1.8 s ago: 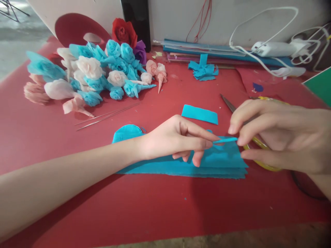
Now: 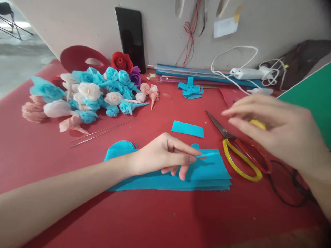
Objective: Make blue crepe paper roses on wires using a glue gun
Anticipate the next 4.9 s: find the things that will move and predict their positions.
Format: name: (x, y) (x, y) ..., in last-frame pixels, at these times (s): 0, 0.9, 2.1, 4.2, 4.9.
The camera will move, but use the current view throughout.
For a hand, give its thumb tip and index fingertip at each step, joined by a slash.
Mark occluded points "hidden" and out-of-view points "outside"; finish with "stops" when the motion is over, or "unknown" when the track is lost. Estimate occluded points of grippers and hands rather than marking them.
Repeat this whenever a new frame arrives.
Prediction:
wire stem with rolled blue paper tip: (206, 155) (199, 159) (198, 120) (206, 126) (208, 130)
left hand: (195, 160)/(209, 158) (194, 163)/(211, 162) (203, 119)/(215, 124) unknown
right hand: (230, 121)/(224, 123) (215, 159)/(203, 163) (203, 160)/(200, 177) (205, 135)/(207, 147) (209, 144)/(210, 152)

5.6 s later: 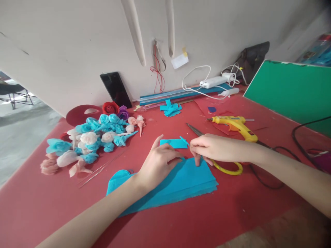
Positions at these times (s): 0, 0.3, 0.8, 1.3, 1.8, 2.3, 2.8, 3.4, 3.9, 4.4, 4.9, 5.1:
wire stem with rolled blue paper tip: (186, 142) (186, 142) (186, 143) (187, 143) (196, 158) (184, 153) (183, 157) (186, 162) (186, 174) (186, 177) stops
blue crepe paper petal: (183, 159) (183, 158) (181, 158) (167, 138) (183, 161) (180, 154) (180, 151) (181, 157) (185, 168) (188, 169) stops
left hand: (180, 158)/(184, 160) (180, 159)/(182, 164) (176, 156)/(180, 159) (168, 140)/(168, 140) (178, 165)/(192, 157) (181, 159)/(185, 140) (178, 156)/(182, 133) (172, 163)/(178, 129) (176, 171)/(181, 143) (181, 183)/(183, 144) (184, 192)/(189, 153) (184, 189)/(193, 156)
right hand: (188, 153)/(194, 160) (187, 153)/(195, 160) (189, 152)/(198, 161) (185, 155)/(182, 166) (193, 171)/(186, 185) (186, 174)/(193, 194) (182, 174)/(191, 187) (186, 174)/(180, 192) (187, 190)/(180, 209) (187, 192)/(181, 216) (180, 192)/(207, 230) (182, 194)/(210, 233)

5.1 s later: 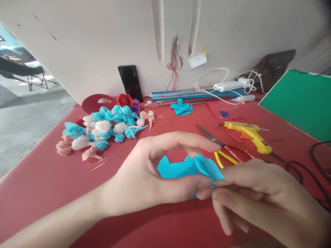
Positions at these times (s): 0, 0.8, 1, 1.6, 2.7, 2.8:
wire stem with rolled blue paper tip: (208, 175) (209, 175) (209, 176) (210, 174) (212, 185) (212, 185)
blue crepe paper petal: (208, 168) (210, 167) (210, 167) (208, 165) (208, 178) (209, 179)
left hand: (208, 186)/(226, 155) (211, 184)/(227, 151) (211, 185)/(227, 152) (210, 181)/(221, 152) (210, 195)/(226, 181) (209, 193)/(224, 184)
right hand: (205, 191)/(228, 234) (209, 189)/(221, 229) (207, 190)/(218, 223) (211, 189)/(226, 227) (209, 199)/(224, 225) (209, 199)/(214, 221)

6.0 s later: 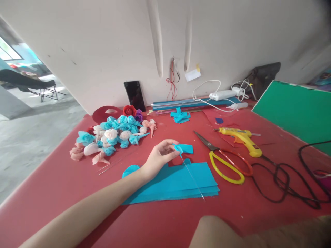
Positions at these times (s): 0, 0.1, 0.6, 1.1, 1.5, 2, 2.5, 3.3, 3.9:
wire stem with rolled blue paper tip: hidden hidden hidden (180, 150) (182, 153) (187, 160) (187, 160) (189, 158) (188, 161)
blue crepe paper petal: hidden hidden hidden (175, 142) (180, 149) (184, 151) (188, 152) (191, 151) (189, 155)

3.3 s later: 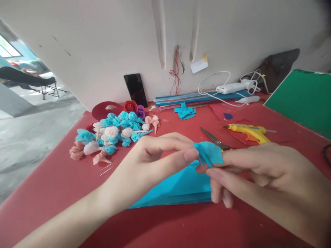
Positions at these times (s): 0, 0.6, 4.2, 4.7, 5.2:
wire stem with rolled blue paper tip: (207, 162) (204, 165) (220, 202) (217, 201) (213, 193)
blue crepe paper petal: (209, 153) (205, 158) (222, 199) (217, 199) (213, 193)
left hand: (199, 153)/(209, 174) (201, 157)/(209, 173) (235, 202)/(216, 223) (237, 208)/(211, 213) (207, 197)/(204, 207)

